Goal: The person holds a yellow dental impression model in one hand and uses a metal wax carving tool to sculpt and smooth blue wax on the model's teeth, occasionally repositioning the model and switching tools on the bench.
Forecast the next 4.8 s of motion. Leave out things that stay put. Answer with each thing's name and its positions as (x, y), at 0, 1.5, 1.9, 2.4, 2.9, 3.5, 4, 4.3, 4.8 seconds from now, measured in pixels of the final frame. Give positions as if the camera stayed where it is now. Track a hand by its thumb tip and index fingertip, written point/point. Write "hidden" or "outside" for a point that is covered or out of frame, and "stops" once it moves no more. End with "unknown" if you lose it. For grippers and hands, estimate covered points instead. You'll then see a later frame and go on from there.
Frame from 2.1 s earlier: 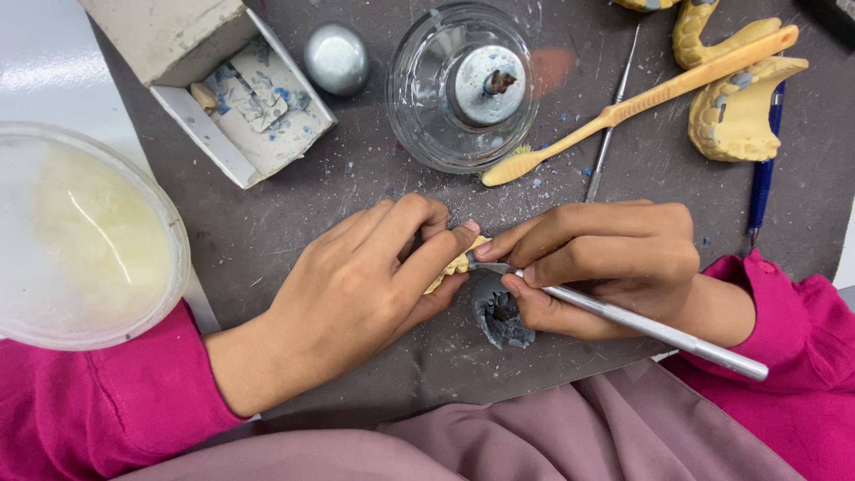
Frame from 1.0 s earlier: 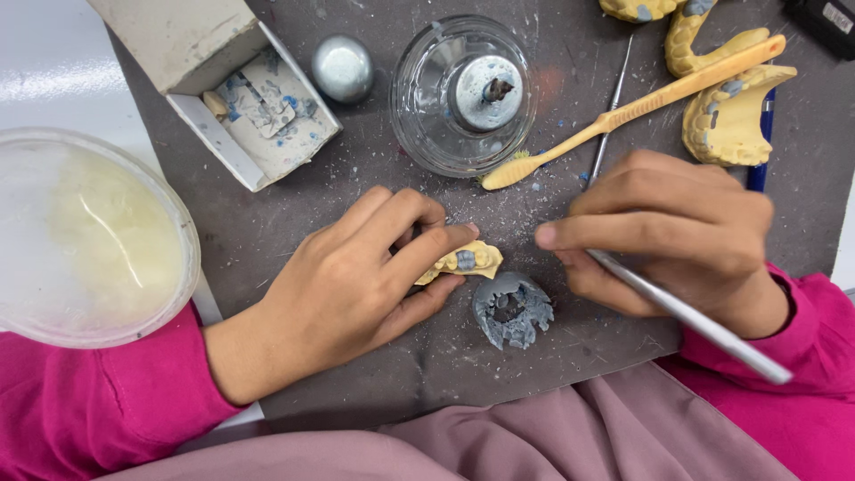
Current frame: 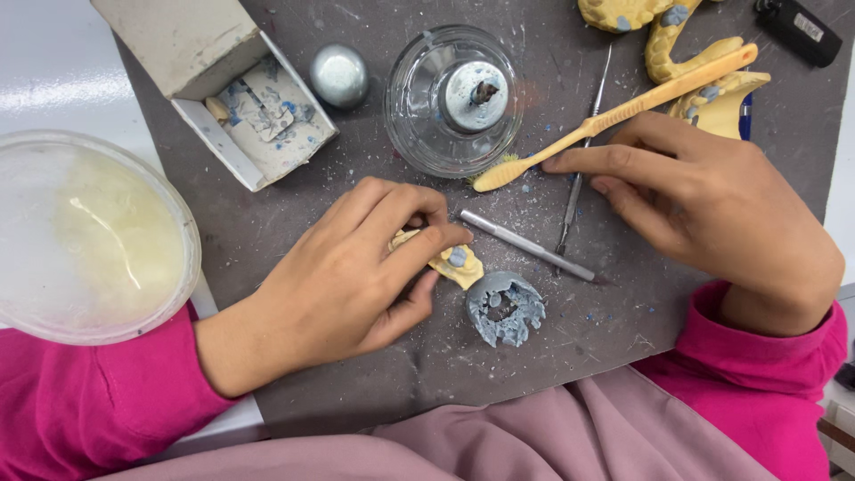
yellow partial dental model with blue wax: (442, 257) (433, 263) (463, 247) (472, 236) (463, 220) (452, 211) stops
thin double-ended metal wax carver: (581, 167) (725, 225) (661, 208) (682, 191) (673, 181) (615, 232) (604, 234) (621, 254) (611, 270)
yellow-orange toothbrush: (616, 115) (592, 81) stops
left hand: (429, 283)/(456, 233) (433, 270)/(476, 200) (446, 259)/(485, 205) (457, 246)/(497, 192) (446, 229)/(478, 182) (432, 220)/(464, 172) (432, 210)/(459, 158) (434, 214)/(461, 161) (433, 216)/(463, 169)
right hand: (604, 193)/(566, 164) (749, 237)/(702, 251) (638, 221)/(588, 237) (579, 228)/(616, 185) (599, 220)/(571, 189) (520, 219)/(549, 208) (516, 219)/(533, 210) (515, 237)/(551, 237) (512, 239)/(547, 247)

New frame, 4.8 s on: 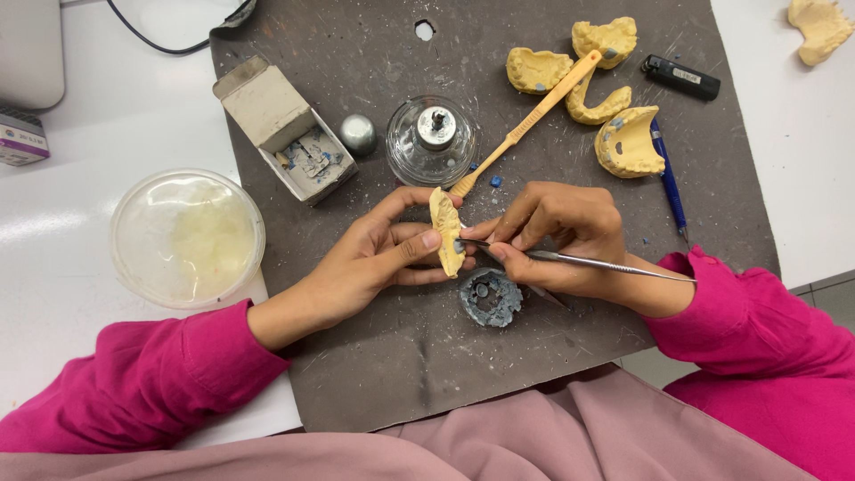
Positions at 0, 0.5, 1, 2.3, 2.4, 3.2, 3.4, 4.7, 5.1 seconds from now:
yellow partial dental model with blue wax: (446, 232) (444, 236) (434, 243) (426, 225) (422, 228) (444, 246) stops
thin double-ended metal wax carver: (577, 261) (575, 265) (590, 259) (607, 243) (602, 245) (548, 267) (547, 232) (566, 244) (566, 252)
left hand: (431, 235)/(454, 204) (433, 236)/(456, 205) (427, 242)/(439, 219) (398, 234)/(380, 222) (366, 233)/(374, 208) (449, 306)/(447, 203) (451, 310)/(445, 211) (446, 312)/(430, 192) (446, 311)/(434, 192)
right hand: (495, 246)/(523, 249) (497, 257)/(522, 260) (521, 245)/(548, 231) (531, 228)/(565, 223) (526, 227)/(560, 222) (490, 273)/(488, 266) (487, 263)/(481, 258) (478, 273)/(487, 264) (476, 278)/(486, 269)

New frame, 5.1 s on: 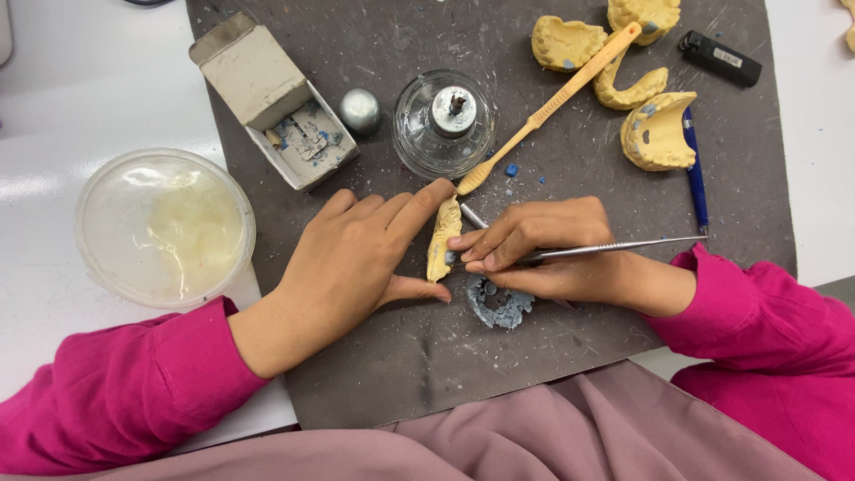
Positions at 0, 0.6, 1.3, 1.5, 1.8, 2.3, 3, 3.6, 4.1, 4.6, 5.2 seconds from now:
yellow partial dental model with blue wax: (444, 239) (448, 239) (461, 229) (461, 228) (461, 229) (463, 227) (463, 227) (461, 227) (457, 232) (451, 249) (442, 246)
thin double-ended metal wax carver: (581, 250) (583, 249) (582, 249) (583, 254) (584, 254) (585, 259) (587, 267) (587, 252) (599, 243) (589, 233) (580, 252)
left hand: (449, 304)/(442, 177) (443, 294)/(443, 206) (445, 276)/(469, 186) (445, 274)/(470, 187) (447, 273)/(472, 185) (447, 271)/(471, 186) (446, 271)/(469, 186) (445, 269)/(466, 185) (439, 267)/(466, 194) (444, 275)/(456, 227) (432, 266)/(446, 227)
right hand: (482, 271)/(494, 264) (482, 270)/(498, 262) (478, 262)/(494, 254) (478, 268)/(492, 259) (475, 263)/(494, 253) (474, 262)/(493, 256) (474, 262)/(490, 257) (475, 268)/(495, 258) (484, 249)/(504, 245) (485, 244)/(509, 238) (475, 252)/(494, 246)

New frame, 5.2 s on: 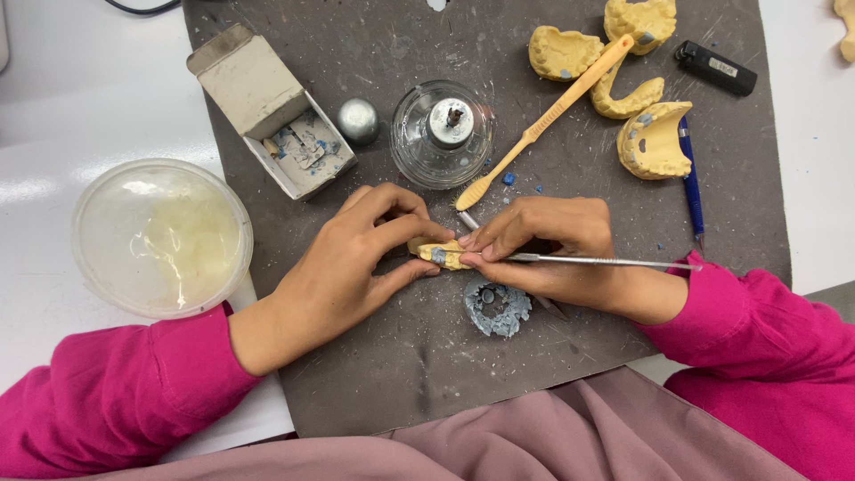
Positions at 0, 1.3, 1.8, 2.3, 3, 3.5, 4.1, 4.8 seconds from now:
thin double-ended metal wax carver: (577, 261) (568, 288) (567, 288) (589, 272) (581, 247) (582, 266) (584, 270) (590, 269)
left hand: (430, 274)/(444, 235) (427, 274)/(446, 234) (429, 274)/(448, 234) (414, 241)/(434, 205) (428, 275)/(444, 223) (429, 278)/(446, 228) (431, 274)/(447, 199) (432, 278)/(449, 208)
right hand: (472, 260)/(491, 254) (470, 271)/(484, 265) (472, 270)/(485, 264) (482, 258)/(509, 257) (489, 255)/(497, 236) (485, 266)/(509, 249) (481, 266)/(505, 249) (484, 267)/(514, 254)

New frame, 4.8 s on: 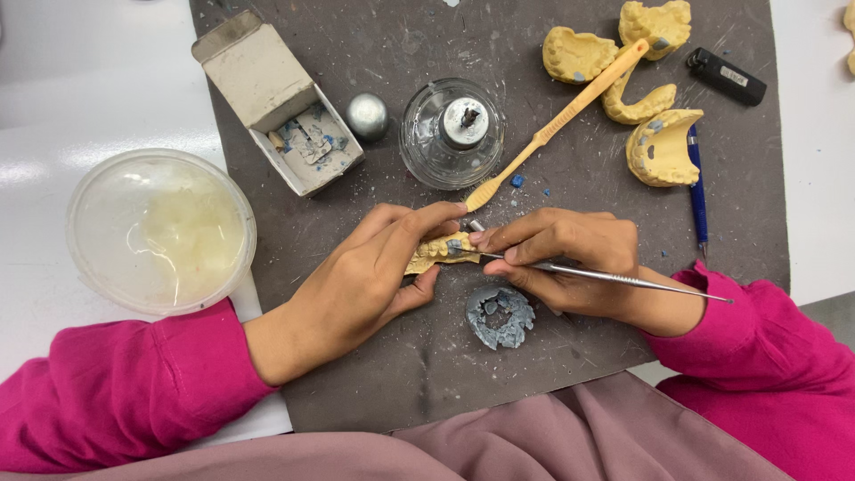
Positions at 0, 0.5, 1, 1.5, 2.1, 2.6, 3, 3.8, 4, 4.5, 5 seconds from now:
thin double-ended metal wax carver: (594, 275) (603, 267) (603, 225) (584, 253) (588, 267) (594, 254) (597, 268) (597, 304) (597, 297) (594, 302) (587, 319)
left hand: (435, 279)/(455, 209) (432, 276)/(463, 219) (427, 275)/(457, 219) (440, 273)/(448, 237) (439, 273)/(440, 236) (442, 272)/(432, 231) (437, 273)/(444, 224) (440, 278)/(442, 241) stops
right hand: (488, 269)/(519, 257) (491, 263)/(523, 253) (506, 246)/(529, 238) (492, 257)/(495, 248) (485, 262)/(502, 253) (500, 244)/(509, 236) (496, 256)/(515, 249) (489, 270)/(513, 276) (490, 266)/(513, 271) (488, 276)/(510, 280) (486, 284)/(505, 285)

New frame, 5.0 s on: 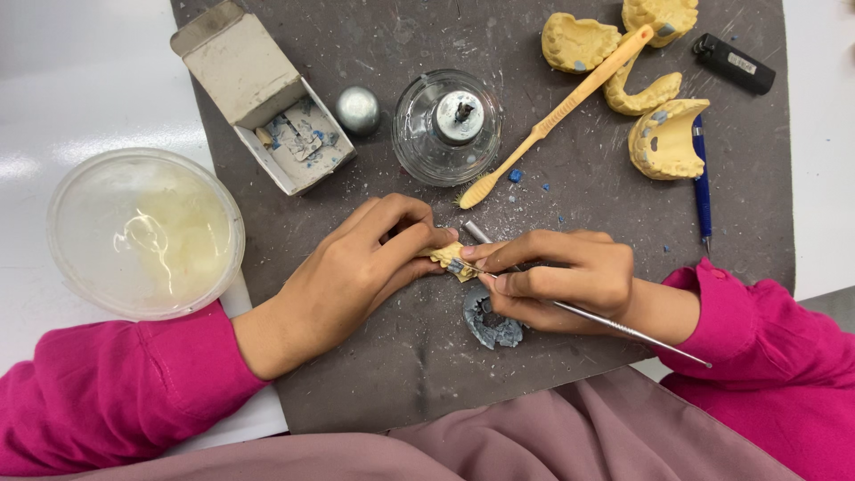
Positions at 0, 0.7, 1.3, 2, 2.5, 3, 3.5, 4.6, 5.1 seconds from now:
yellow partial dental model with blue wax: (449, 259) (430, 255) (429, 270) (445, 284) stops
left hand: (433, 274)/(437, 238) (429, 274)/(422, 236) (433, 299)/(453, 234) (459, 334)/(458, 244) (456, 333)/(455, 244) stops
right hand: (484, 280)/(503, 282) (491, 269)/(519, 272) (484, 275)/(515, 282) (484, 291)/(515, 300) (482, 291)/(509, 303) (481, 299)/(507, 304) (484, 290)/(504, 289) (487, 295)/(495, 292) (487, 293)/(501, 295)

